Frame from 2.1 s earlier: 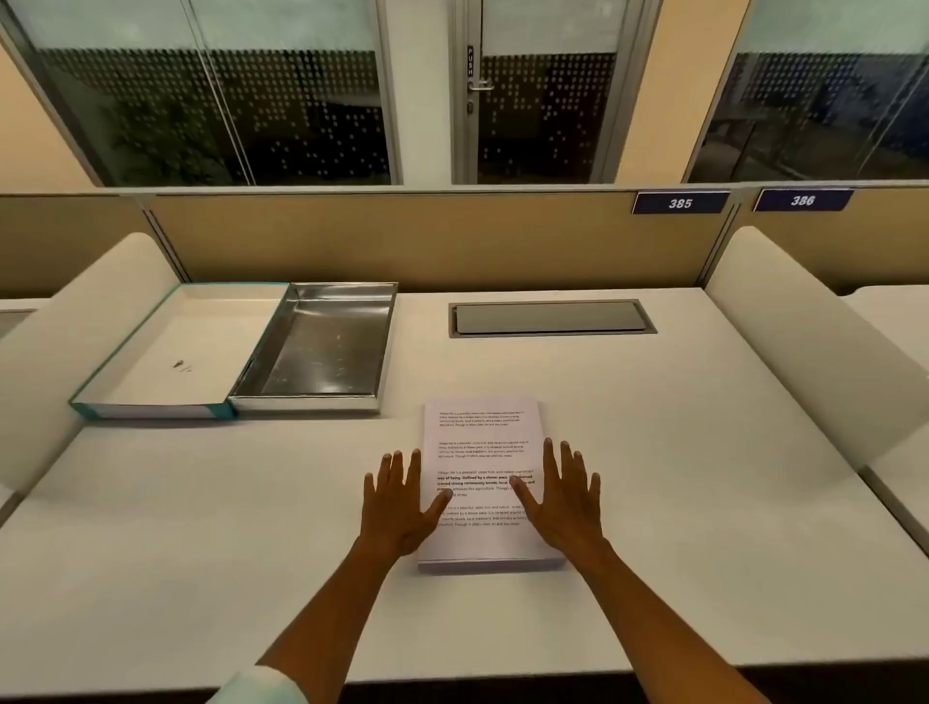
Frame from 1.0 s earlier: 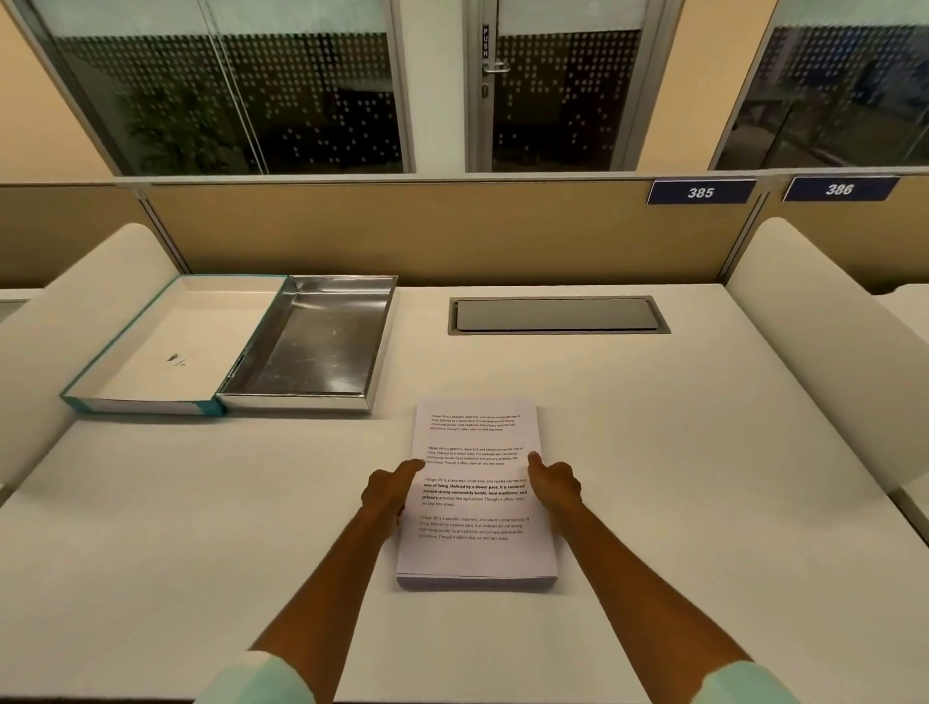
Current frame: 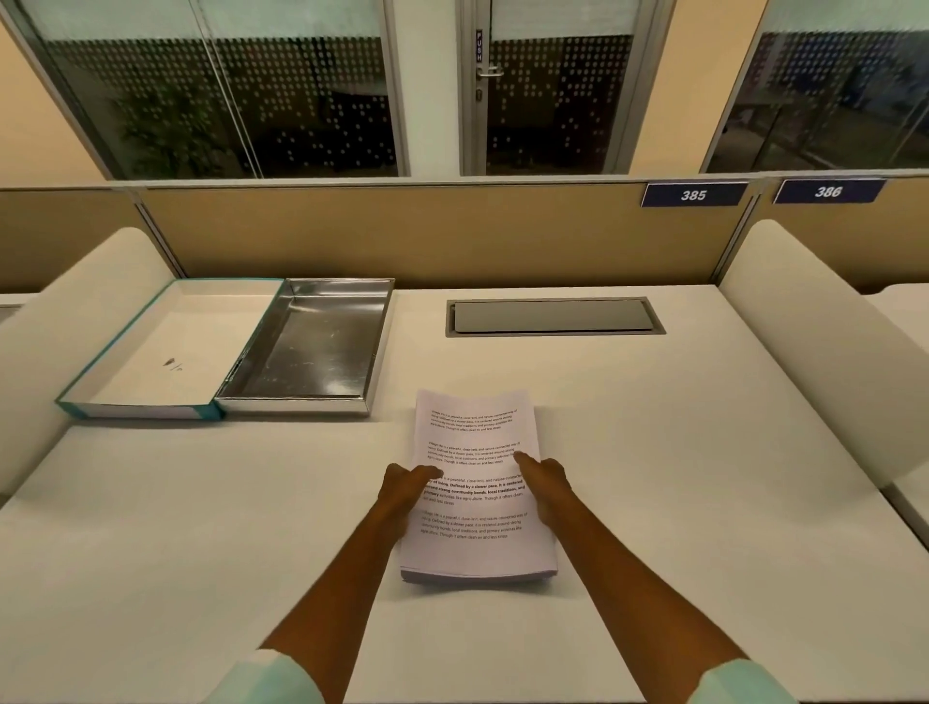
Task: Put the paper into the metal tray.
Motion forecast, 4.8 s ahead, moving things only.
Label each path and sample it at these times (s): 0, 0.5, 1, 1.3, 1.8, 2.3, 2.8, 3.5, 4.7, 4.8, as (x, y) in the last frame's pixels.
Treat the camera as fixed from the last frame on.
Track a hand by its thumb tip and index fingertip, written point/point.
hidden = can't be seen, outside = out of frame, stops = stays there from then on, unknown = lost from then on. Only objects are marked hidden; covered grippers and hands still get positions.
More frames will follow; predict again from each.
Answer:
stack of printed paper: (476, 483) (476, 485) (478, 491) (481, 486) (437, 430) (334, 376) (301, 347) (312, 339) stops
left hand: (442, 473)/(418, 475) (427, 493)/(415, 483) (430, 509)/(416, 506) (431, 500)/(422, 496) (384, 445)/(376, 440) (284, 387)/(276, 384) (256, 354)/(252, 355) (271, 343)/(269, 345) (275, 392)/(277, 349) (276, 394)/(277, 349)
right hand: (513, 452)/(522, 468) (529, 480)/(525, 482) (531, 493)/(534, 495) (532, 483)/(533, 484) (491, 423)/(491, 425) (384, 367)/(386, 366) (342, 337)/(349, 339) (345, 327)/(357, 329) (330, 331)/(357, 354) (335, 334)/(357, 355)

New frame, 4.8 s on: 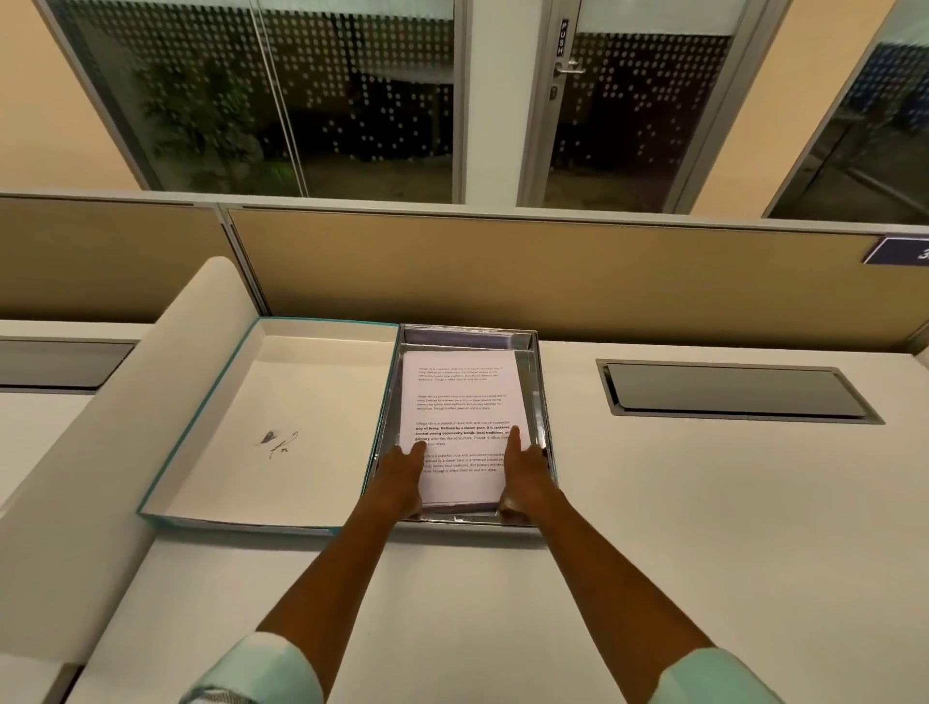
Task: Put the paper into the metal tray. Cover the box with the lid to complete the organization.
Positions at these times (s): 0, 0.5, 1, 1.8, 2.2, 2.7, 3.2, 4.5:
teal and white box lid: (283, 422) (283, 422) (283, 422) (283, 422) (283, 422) (285, 424) (275, 404) (461, 400)
left hand: (427, 503)/(421, 435) (419, 480)/(418, 439) (420, 493)/(416, 438) (401, 448)/(384, 436) (263, 493)/(252, 516) (284, 522)/(261, 529) (283, 502)/(255, 486) (441, 544)/(464, 486)
right hand: (509, 427)/(522, 445) (505, 443)/(532, 450) (488, 495)/(524, 439) (501, 454)/(540, 417) (570, 483)/(566, 489) (556, 493)/(553, 483) (554, 493)/(554, 480) (552, 455)/(553, 467)

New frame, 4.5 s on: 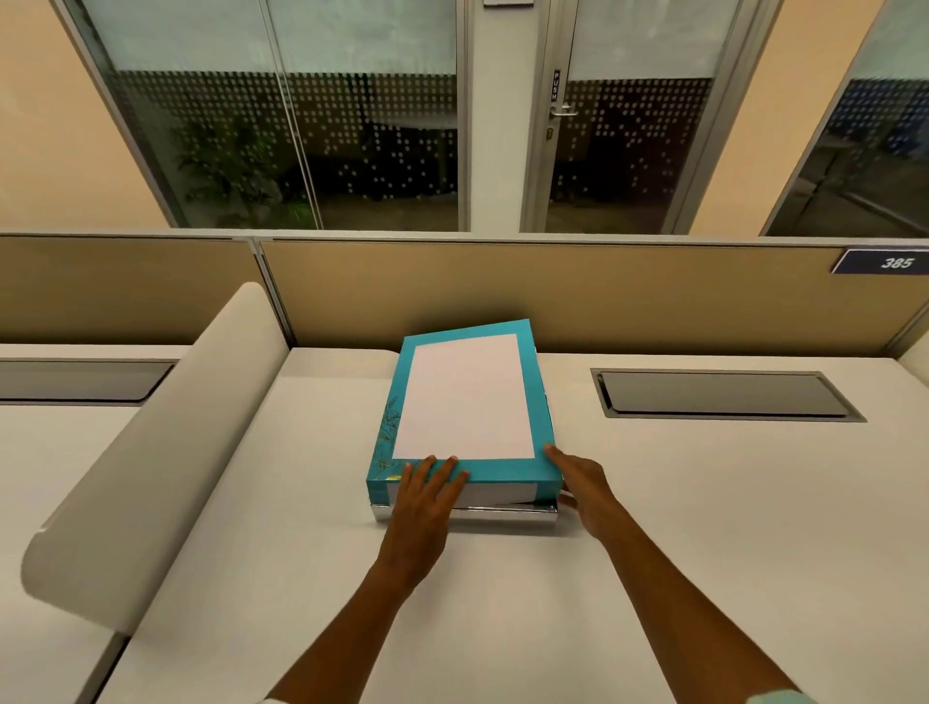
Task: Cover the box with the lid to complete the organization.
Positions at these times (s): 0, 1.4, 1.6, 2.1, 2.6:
teal and white box lid: (464, 402) (470, 417) stops
left hand: (447, 529)/(467, 474) (414, 466)/(406, 438) (418, 463)/(410, 443) (439, 446)/(421, 414) (442, 415)/(423, 388)
right hand: (545, 445)/(547, 458) (526, 461)/(542, 432) (516, 459)/(539, 431) (500, 442)/(529, 415) (490, 411)/(523, 386)

